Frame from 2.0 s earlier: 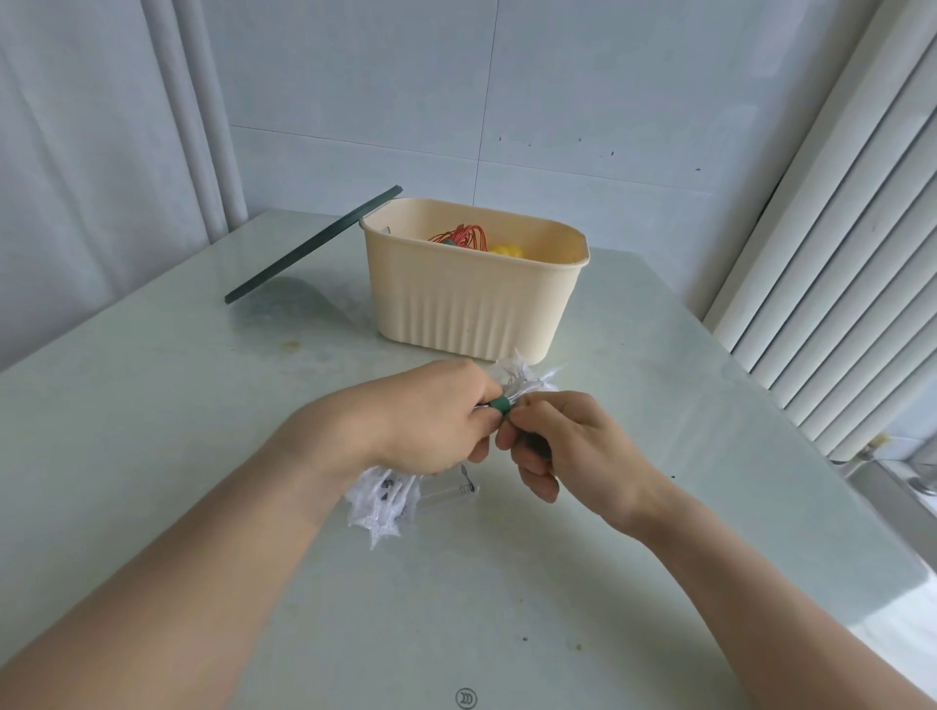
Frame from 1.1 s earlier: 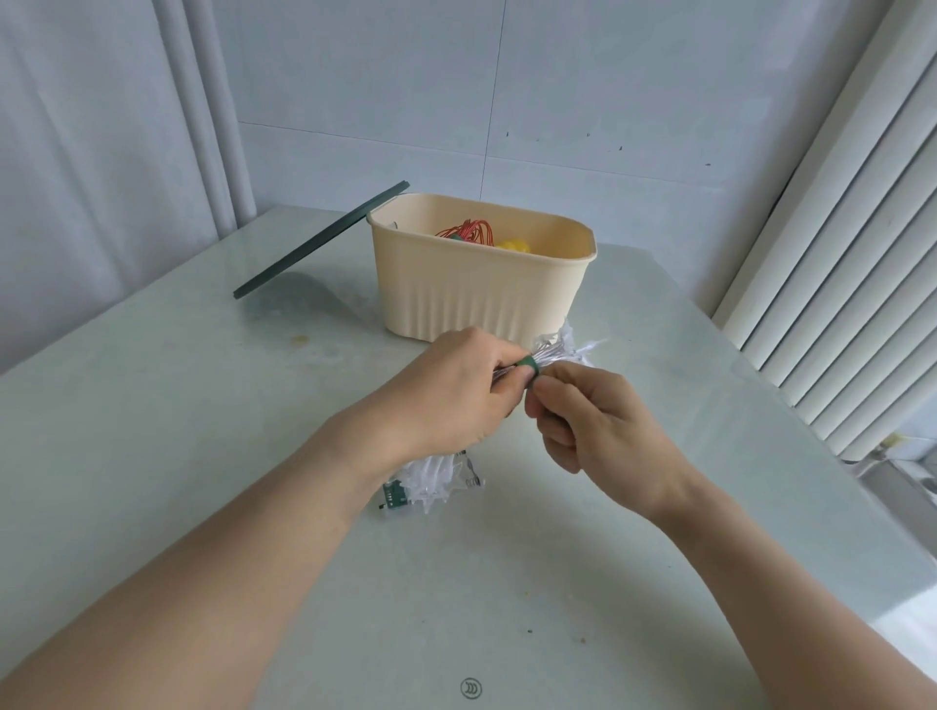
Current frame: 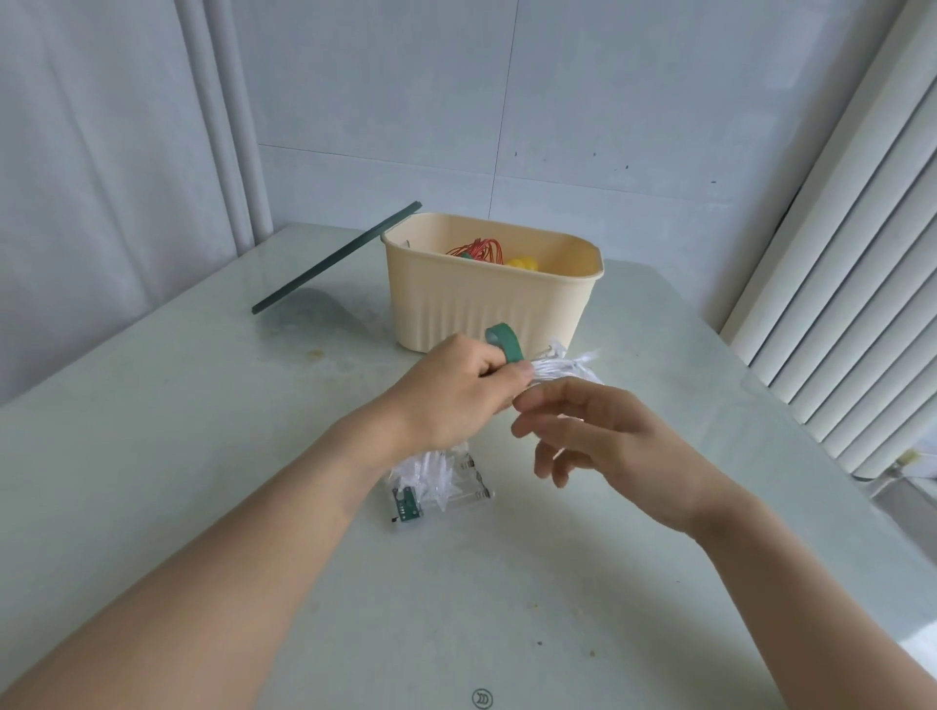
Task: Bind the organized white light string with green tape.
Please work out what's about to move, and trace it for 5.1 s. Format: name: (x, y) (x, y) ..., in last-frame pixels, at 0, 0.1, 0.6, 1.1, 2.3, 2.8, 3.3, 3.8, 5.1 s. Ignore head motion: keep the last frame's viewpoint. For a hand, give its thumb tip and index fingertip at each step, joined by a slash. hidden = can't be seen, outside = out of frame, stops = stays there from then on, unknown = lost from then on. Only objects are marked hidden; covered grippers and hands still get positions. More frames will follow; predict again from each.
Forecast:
white star light string: (539, 370) (541, 362) (584, 379) (527, 401) (563, 357) (556, 363) (555, 372) (559, 339) (525, 395)
green tape strip: (505, 340) (505, 334) (534, 363) (545, 392) (555, 398) (543, 375) (541, 380) (539, 336) (543, 388)
left hand: (530, 362)/(492, 412) (529, 357)/(492, 405) (553, 381)/(526, 435) (548, 372)/(546, 405) (551, 367)/(525, 418) (538, 366)/(528, 408) (529, 387)/(533, 422) (553, 339)/(563, 390) (538, 370)/(540, 366)
right hand: (525, 433)/(515, 415) (536, 397)/(515, 402) (555, 372)/(538, 407) (563, 363)/(558, 424) (561, 365)/(552, 413) (549, 392)/(540, 414) (553, 387)/(541, 414) (563, 380)/(529, 377) (569, 383)/(561, 372)

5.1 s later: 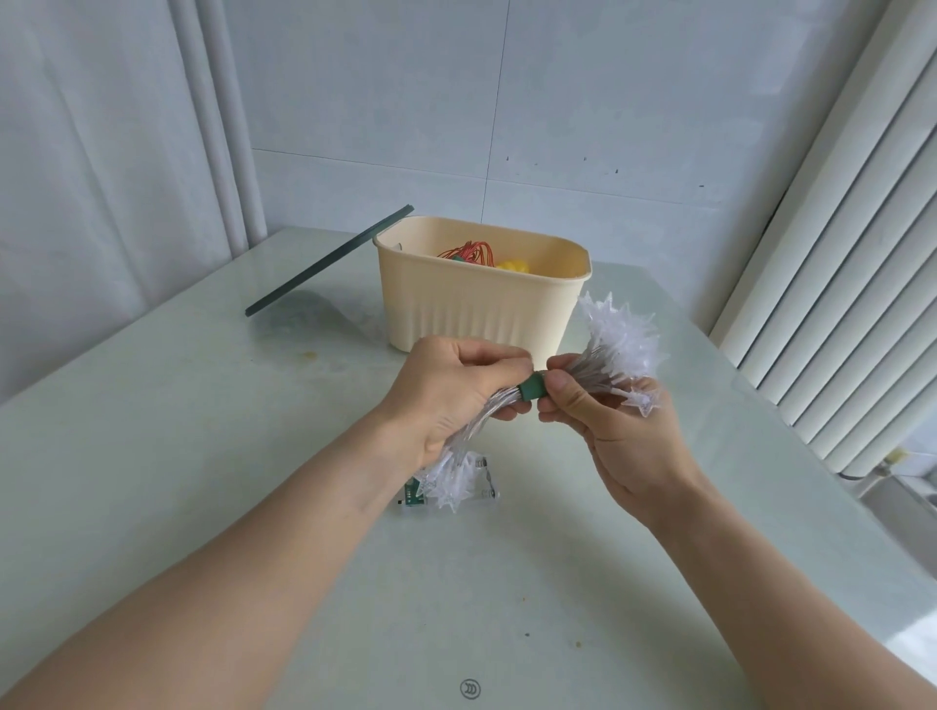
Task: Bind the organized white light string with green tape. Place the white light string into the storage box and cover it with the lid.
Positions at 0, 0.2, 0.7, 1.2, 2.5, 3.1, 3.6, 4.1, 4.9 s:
white star light string: (514, 394) (516, 394) (529, 408) (471, 284) (499, 50) (503, 230) (496, 249) (497, 250) (445, 253)
green tape strip: (531, 386) (534, 385) (541, 396) (472, 257) (481, 24) (479, 212) (468, 237) (475, 244) (474, 250)
dark green box lid: (329, 261) (329, 261) (329, 261) (329, 261) (329, 261) (329, 261) (329, 261) (329, 261) (375, 227)
left hand: (527, 369)/(529, 366) (529, 368)/(531, 374) (539, 358)/(552, 426) (456, 233)/(488, 277) (463, 9)/(505, 17) (474, 208)/(487, 213) (489, 257)/(492, 219) (466, 254)/(472, 228) (358, 231)/(370, 188)
right hand: (556, 382)/(548, 371) (553, 380)/(552, 370) (547, 363)/(540, 375) (549, 370)/(529, 351) (431, 247)/(464, 219) (579, 235)/(569, 215) (533, 197)/(506, 222) (523, 257)/(521, 253) (462, 241)/(499, 263)

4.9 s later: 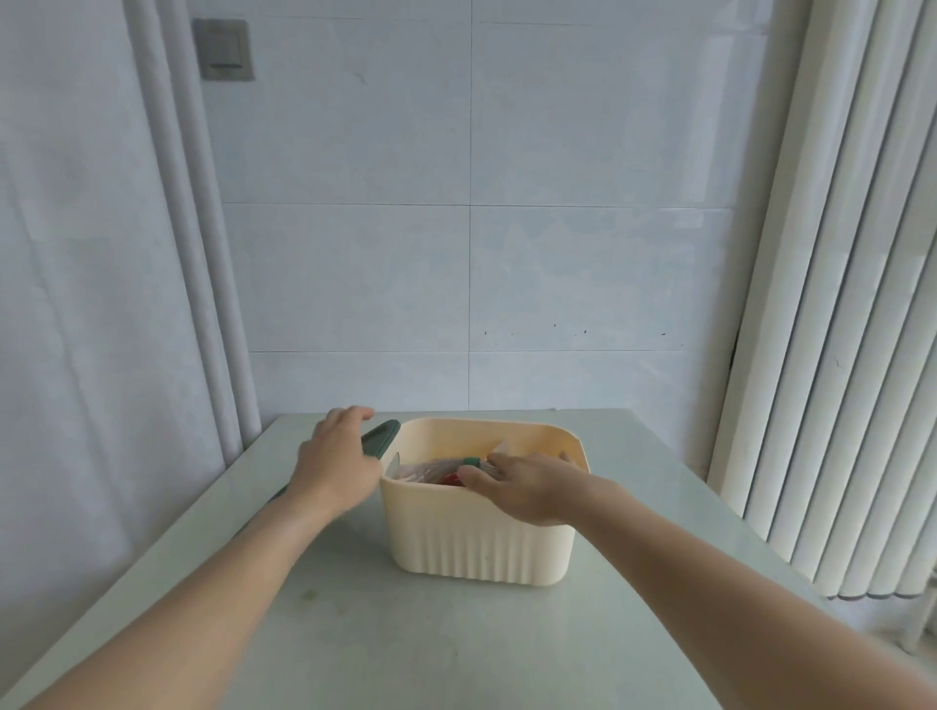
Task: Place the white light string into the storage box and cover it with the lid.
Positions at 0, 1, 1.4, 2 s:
dark green box lid: (372, 442) (487, 445) (480, 452) (481, 458)
left hand: (356, 458)/(365, 410) (468, 464)/(459, 428) (391, 449)/(386, 459) (373, 467)/(383, 476)
right hand: (460, 467)/(496, 464) (577, 460)/(579, 446) (559, 466)/(570, 432) (579, 461)/(581, 473)

